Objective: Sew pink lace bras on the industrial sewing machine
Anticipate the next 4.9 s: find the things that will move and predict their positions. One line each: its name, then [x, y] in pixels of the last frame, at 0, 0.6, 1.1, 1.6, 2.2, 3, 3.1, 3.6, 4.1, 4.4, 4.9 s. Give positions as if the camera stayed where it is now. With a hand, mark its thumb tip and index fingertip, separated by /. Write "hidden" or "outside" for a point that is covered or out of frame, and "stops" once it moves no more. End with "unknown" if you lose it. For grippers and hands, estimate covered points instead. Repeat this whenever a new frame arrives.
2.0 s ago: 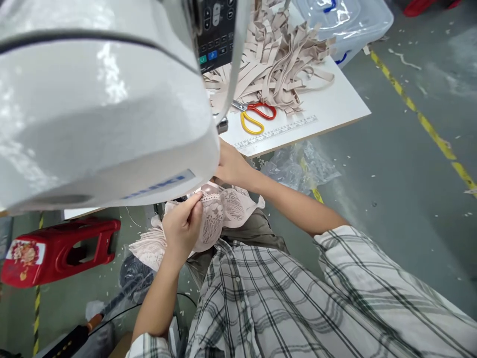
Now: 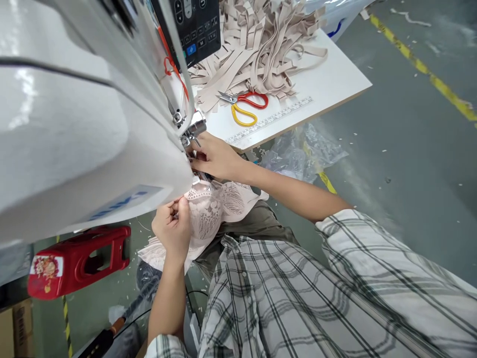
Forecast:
pink lace bra: [216, 207] [217, 214] [241, 226] [234, 211] [235, 220] [231, 212] [233, 211] [225, 214] [227, 228] stops
left hand: [182, 199]/[181, 197] [187, 215]/[191, 228] [231, 246]/[231, 256] [189, 215]/[190, 208] [218, 232]/[216, 235] [210, 241]/[216, 240] [209, 239]/[215, 239] [207, 230]/[211, 227] [203, 228]/[208, 226] [206, 234]/[209, 230] [206, 228]/[209, 224]
right hand: [189, 161]/[187, 159] [191, 164]/[194, 162] [330, 121]/[342, 122] [255, 176]/[268, 170] [222, 233]/[221, 232] [223, 250]/[223, 252] [222, 247]/[222, 248] [216, 244]/[213, 247] [211, 233]/[210, 233] [210, 220]/[211, 222] [215, 226]/[217, 231]

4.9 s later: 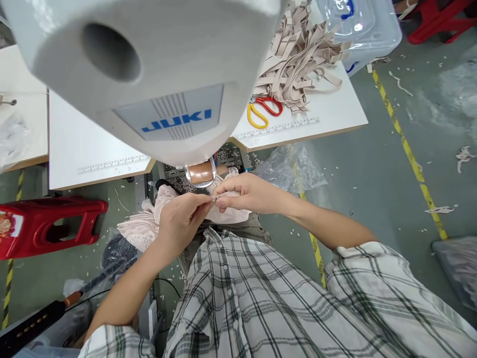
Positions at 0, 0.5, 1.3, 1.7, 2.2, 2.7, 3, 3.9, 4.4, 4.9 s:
pink lace bra: [227, 207] [226, 202] [213, 192] [212, 191] [219, 183] [222, 184] [224, 182] [215, 181] [187, 222] [207, 209]
left hand: [208, 202]/[211, 200] [206, 188]/[206, 194] [185, 185]/[195, 175] [184, 186]/[198, 178] [192, 182]/[198, 175] [192, 185]/[198, 180] [196, 181]/[199, 177] [187, 184]/[185, 182] [160, 205]/[167, 211] [182, 197]/[186, 204]
right hand: [217, 202]/[217, 207] [211, 185]/[210, 190] [209, 175]/[201, 169] [213, 180]/[210, 155] [213, 160]/[202, 156] [211, 159]/[197, 151] [215, 157]/[203, 149] [222, 168]/[221, 167] [172, 235]/[165, 209] [188, 214]/[190, 215]

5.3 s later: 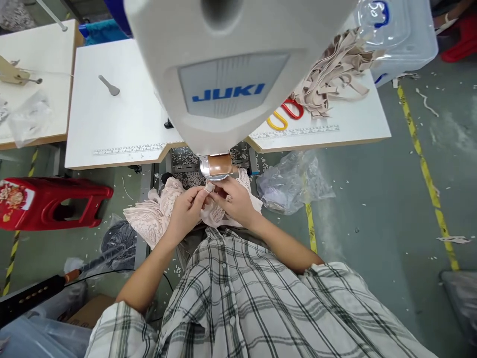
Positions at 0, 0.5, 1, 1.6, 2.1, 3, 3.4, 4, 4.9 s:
pink lace bra: [222, 206] [238, 197] [232, 203] [221, 205] [216, 205] [222, 201] [229, 199] [240, 188] [233, 173]
red and yellow scissors: [284, 113] [284, 113] [286, 118] [233, 200] [235, 207] [263, 182] [285, 103] stops
left hand: [205, 190]/[210, 199] [211, 184]/[210, 198] [212, 188]/[214, 200] [210, 191]/[216, 199] [204, 187]/[206, 198] [190, 185]/[194, 182] [193, 180]/[194, 182] [220, 175]/[219, 182] [213, 169]/[211, 161]
right hand: [211, 192]/[207, 182] [249, 150]/[238, 151] [289, 122]/[293, 116] [233, 209]/[229, 193] [237, 217]/[232, 200] [259, 185]/[259, 176] [252, 157]/[251, 152] [233, 151]/[236, 153] [224, 132]/[222, 135]

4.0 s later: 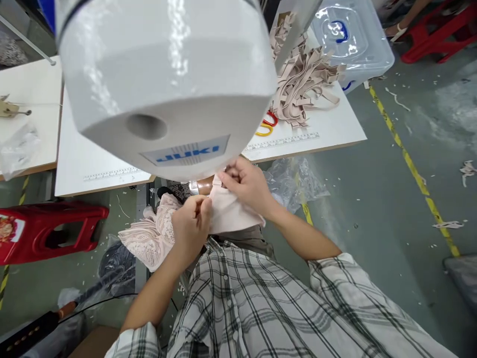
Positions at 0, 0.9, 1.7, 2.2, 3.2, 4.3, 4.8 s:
pink lace bra: [230, 209] [222, 194] [218, 192] [221, 193] [224, 191] [244, 224] [235, 229]
left hand: [209, 199]/[209, 203] [202, 192]/[200, 183] [197, 193]/[196, 181] [200, 192]/[201, 185] [204, 193]/[206, 188] [233, 234]/[227, 234] [198, 218]/[196, 227]
right hand: [218, 174]/[222, 175] [209, 156]/[207, 158] [206, 154]/[206, 153] [208, 157]/[207, 157] [216, 158]/[214, 161] [254, 270]/[249, 266] [269, 220]/[269, 221]

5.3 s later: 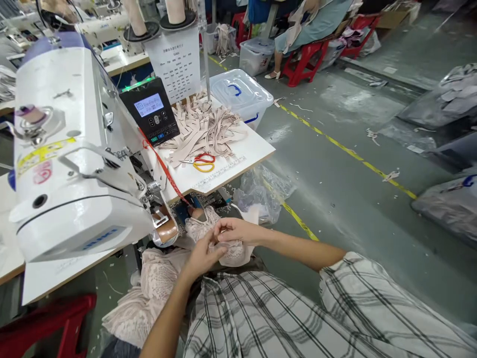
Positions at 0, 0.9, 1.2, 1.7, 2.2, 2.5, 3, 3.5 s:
pink lace bra: [227, 239] [210, 248] [211, 279] [200, 282] [198, 274] [196, 269] [195, 265] [194, 265]
pink bra strap: hidden [224, 159] [209, 254] [195, 236] [193, 242] [193, 238] [190, 243] [190, 247]
left hand: [221, 244]/[215, 238] [196, 250]/[193, 269] [206, 262]/[201, 251] [197, 260]/[189, 276] [193, 255]/[188, 271] [193, 254]/[184, 269] [189, 262]/[187, 270] [185, 260]/[187, 263]
right hand: [218, 236]/[216, 234] [226, 172]/[227, 180] [207, 256]/[212, 257] unknown

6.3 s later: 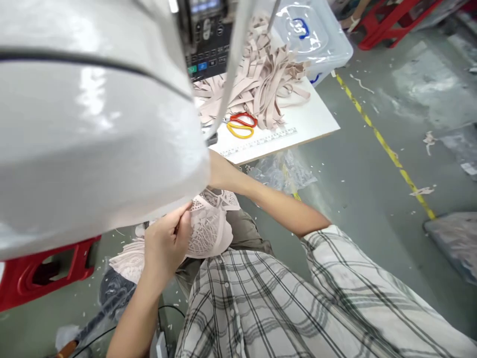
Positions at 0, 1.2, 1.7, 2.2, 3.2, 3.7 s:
pink lace bra: [210, 223] [214, 215] [215, 213] [219, 210] [204, 216] [200, 219]
left hand: [187, 213]/[193, 203] [192, 220]/[193, 206] [216, 218]/[200, 196] [211, 214]/[200, 193] [169, 210]/[176, 202] [157, 208]/[167, 208]

